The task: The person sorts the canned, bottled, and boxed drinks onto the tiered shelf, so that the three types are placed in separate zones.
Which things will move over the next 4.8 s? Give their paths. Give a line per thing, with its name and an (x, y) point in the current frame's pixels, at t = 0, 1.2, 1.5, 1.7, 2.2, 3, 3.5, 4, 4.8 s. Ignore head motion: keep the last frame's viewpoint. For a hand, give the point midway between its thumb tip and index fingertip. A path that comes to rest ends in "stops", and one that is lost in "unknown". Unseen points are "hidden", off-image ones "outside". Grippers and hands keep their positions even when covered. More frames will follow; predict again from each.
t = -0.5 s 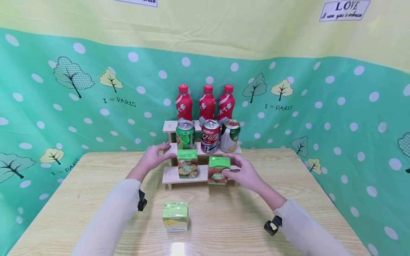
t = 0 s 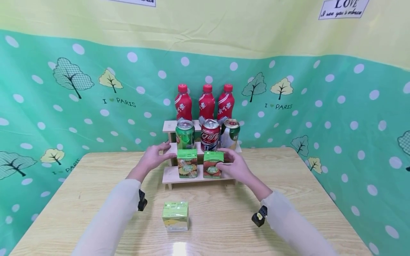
light green and yellow drink carton: (176, 216) (176, 216) (176, 216) (176, 216) (176, 216) (176, 216) (176, 215) (176, 215) (200, 200)
right hand: (215, 158) (214, 153) (217, 154) (220, 157) (217, 170) (182, 208) (173, 214) (173, 214) (198, 197)

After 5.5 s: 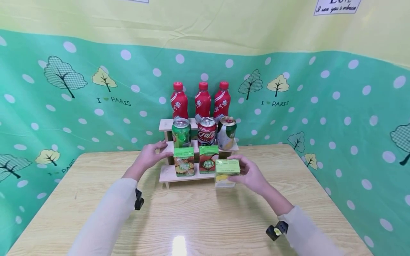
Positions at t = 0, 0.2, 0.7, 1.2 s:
light green and yellow drink carton: (227, 173) (233, 165) (233, 159) hidden
right hand: (226, 170) (232, 163) (233, 154) unknown

